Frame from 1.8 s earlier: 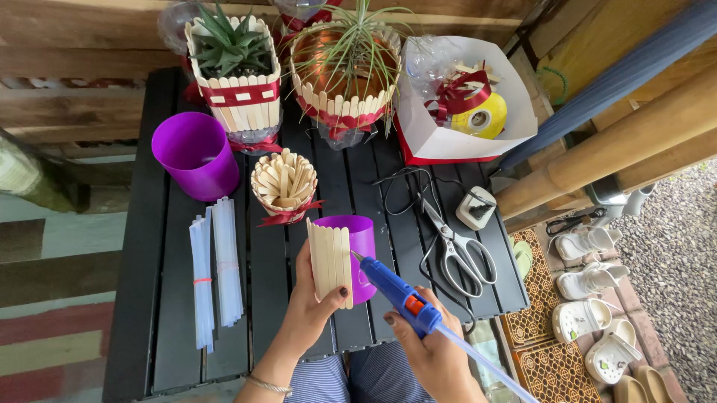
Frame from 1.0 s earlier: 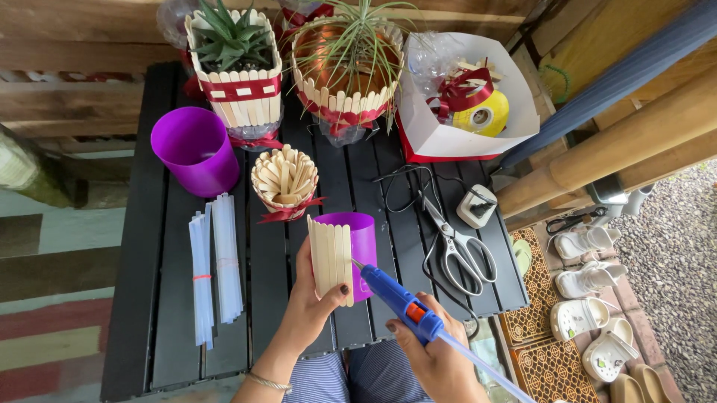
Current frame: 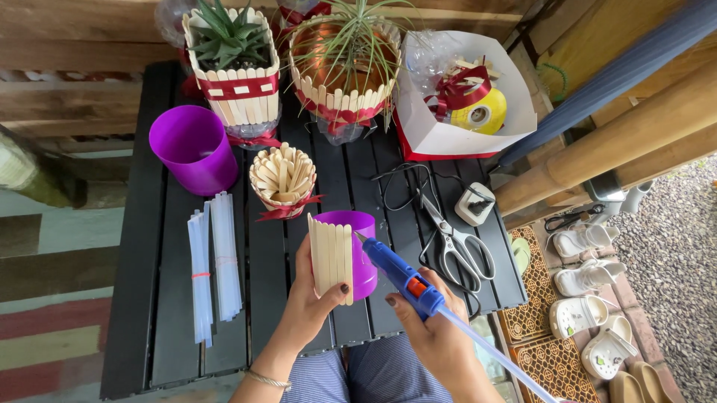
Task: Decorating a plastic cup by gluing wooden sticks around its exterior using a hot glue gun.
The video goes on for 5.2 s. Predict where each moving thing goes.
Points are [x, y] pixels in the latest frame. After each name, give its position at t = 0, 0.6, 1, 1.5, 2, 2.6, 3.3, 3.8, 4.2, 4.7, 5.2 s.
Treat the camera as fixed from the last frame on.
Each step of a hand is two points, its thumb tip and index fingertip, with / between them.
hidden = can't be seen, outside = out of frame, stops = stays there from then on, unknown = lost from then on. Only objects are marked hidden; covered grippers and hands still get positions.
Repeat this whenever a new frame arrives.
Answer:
blue hot glue gun: [402, 276] [402, 295] [403, 311] [403, 327] [403, 336] [405, 319] [402, 323] [404, 335] [404, 329] [404, 326] [408, 293]
right hand: [395, 301]/[413, 276] [392, 317]/[417, 319] [394, 333]/[413, 321] [397, 348]/[418, 344] [398, 357]/[419, 353] [397, 340]/[418, 334] [395, 343]/[418, 340] [399, 357]/[421, 352] [397, 350]/[417, 338] [396, 348]/[418, 339] [399, 316]/[418, 299]

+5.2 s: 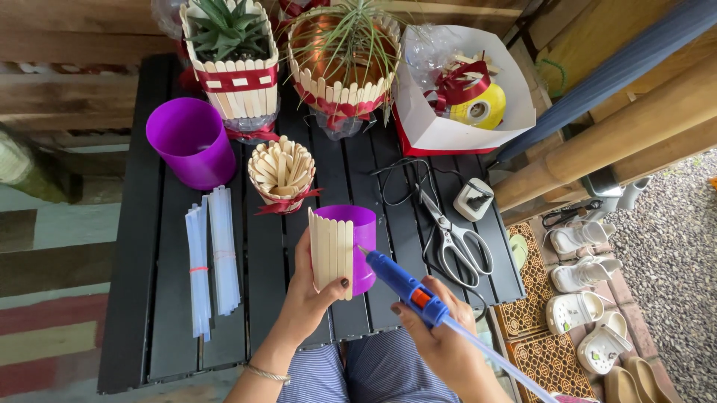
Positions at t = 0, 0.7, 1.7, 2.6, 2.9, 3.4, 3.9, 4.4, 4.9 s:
blue hot glue gun: [407, 288] [405, 275] [401, 313] [407, 269] [404, 283] [402, 318] [403, 328] [401, 309] [430, 245]
right hand: [397, 311]/[417, 294] [396, 296]/[415, 287] [394, 332]/[420, 334] [398, 291]/[421, 267] [394, 303]/[424, 309] [394, 337]/[422, 338] [398, 348]/[423, 346] [395, 328]/[420, 331] [416, 266]/[419, 258]

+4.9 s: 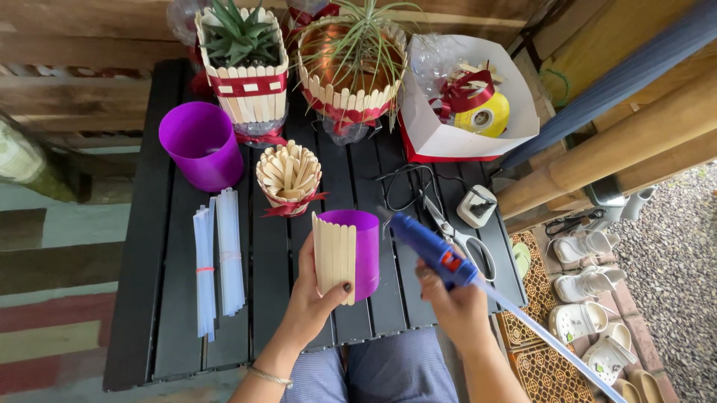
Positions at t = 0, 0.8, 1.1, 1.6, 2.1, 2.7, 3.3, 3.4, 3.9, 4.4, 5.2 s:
blue hot glue gun: [434, 250] [446, 239] [432, 277] [417, 274] [412, 293] [415, 290] [417, 278] [414, 287] [411, 318] [413, 287] [417, 275]
right hand: [420, 270]/[422, 262] [424, 262]/[425, 240] [405, 291]/[427, 289] [391, 289]/[420, 288] [388, 309]/[424, 307] [390, 305]/[424, 306] [391, 294]/[426, 295] [388, 304]/[419, 301] [390, 338]/[424, 329] [388, 304]/[424, 305] [390, 297]/[431, 295]

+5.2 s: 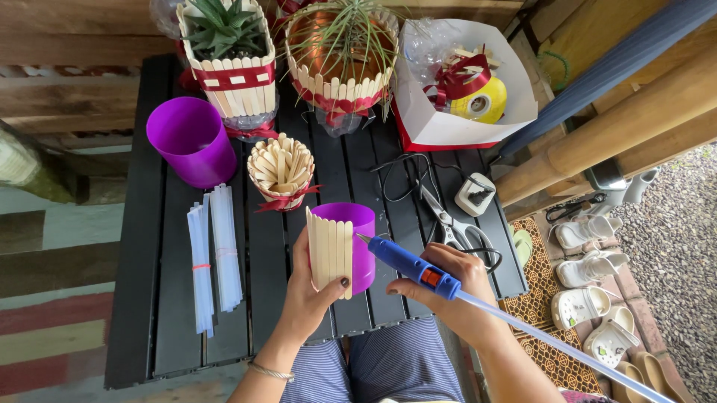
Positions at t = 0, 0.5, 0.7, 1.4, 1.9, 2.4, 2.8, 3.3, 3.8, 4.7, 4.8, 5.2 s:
purple cup partly covered with wooden sticks: [342, 249] [340, 248] [334, 248] [333, 235] stops
blue hot glue gun: [413, 266] [416, 267] [433, 260] [441, 243] [411, 260] [409, 269] [408, 269] [409, 269] [406, 267] [406, 265] [404, 265] [474, 257]
left hand: [345, 279]/[316, 223] [344, 277]/[315, 222] [343, 281]/[302, 222] [363, 319]/[340, 307] [439, 350]/[448, 351] [439, 347]/[441, 349] [428, 346]/[434, 341] [437, 370]/[442, 351] [432, 351]/[434, 352] [439, 347]/[440, 352] [432, 345]/[432, 352] [359, 304]/[314, 294]
right hand: [386, 288]/[428, 285] [388, 290]/[421, 284] [422, 285]/[429, 243] [413, 260]/[425, 256] [386, 272]/[402, 263] [386, 279]/[400, 274] [383, 278]/[395, 268] [384, 280]/[398, 273] [383, 278]/[396, 274] [384, 274]/[402, 269] [422, 260]/[416, 286] [438, 275]/[440, 260]

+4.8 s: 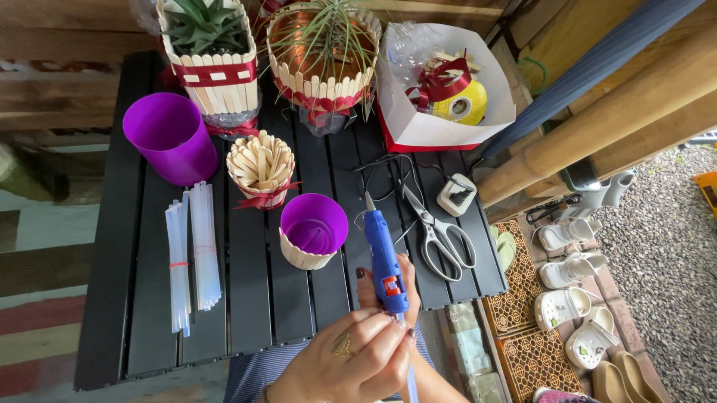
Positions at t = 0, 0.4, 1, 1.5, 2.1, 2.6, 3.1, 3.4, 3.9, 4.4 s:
purple cup partly covered with wooden sticks: [313, 231] [313, 231] [312, 233] [323, 246] stops
blue hot glue gun: [384, 262] [450, 252] [452, 266] [414, 261] [398, 252] [398, 253] [397, 261] [395, 270] [392, 278] [392, 294]
left hand: [406, 337]/[405, 344] [337, 300]/[291, 289] [323, 269]/[270, 214] [319, 264]/[312, 229] stops
right hand: [402, 257]/[396, 283] [416, 270]/[418, 256] [431, 288]/[423, 258] [401, 282]/[403, 258] [387, 271]/[399, 247] [383, 277]/[400, 248] [384, 284]/[402, 257] [382, 290]/[399, 278] [377, 299]/[398, 291] [379, 313]/[402, 308]

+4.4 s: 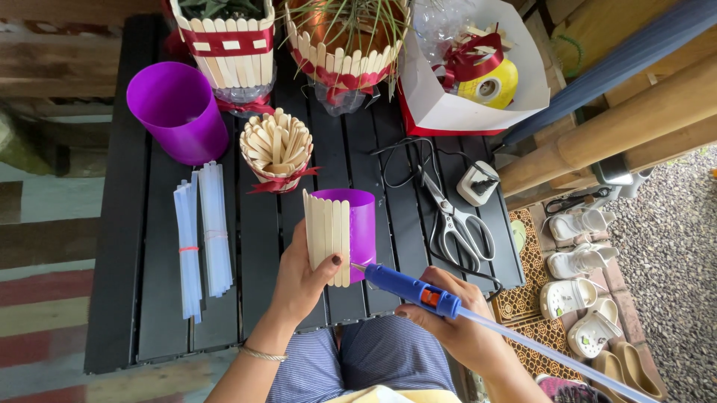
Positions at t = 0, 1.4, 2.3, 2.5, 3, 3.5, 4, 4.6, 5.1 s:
purple cup partly covered with wooden sticks: [339, 236] [340, 236] [323, 243] [321, 256] [323, 256] [324, 253] [322, 253] [320, 252] [335, 241]
blue hot glue gun: [412, 290] [413, 288] [445, 227] [391, 190] [368, 184] [365, 178] stops
wooden craft stick: hidden hidden hidden hidden hidden hidden [292, 150] [366, 150] [369, 260]
left hand: [338, 256]/[326, 215] [338, 255]/[326, 217] [326, 274]/[304, 226] [324, 287]/[299, 235] [327, 283]/[305, 234] [327, 278]/[307, 233] [321, 274]/[307, 230] [317, 273]/[304, 230] [329, 252]/[312, 210]
right hand: [398, 310]/[422, 305] [397, 308]/[420, 299] [429, 242]/[427, 250] [377, 209]/[390, 207] [367, 210]/[387, 165] [427, 247]/[424, 236] [305, 148]/[304, 147] [409, 110]/[398, 110] [382, 209]/[371, 214]

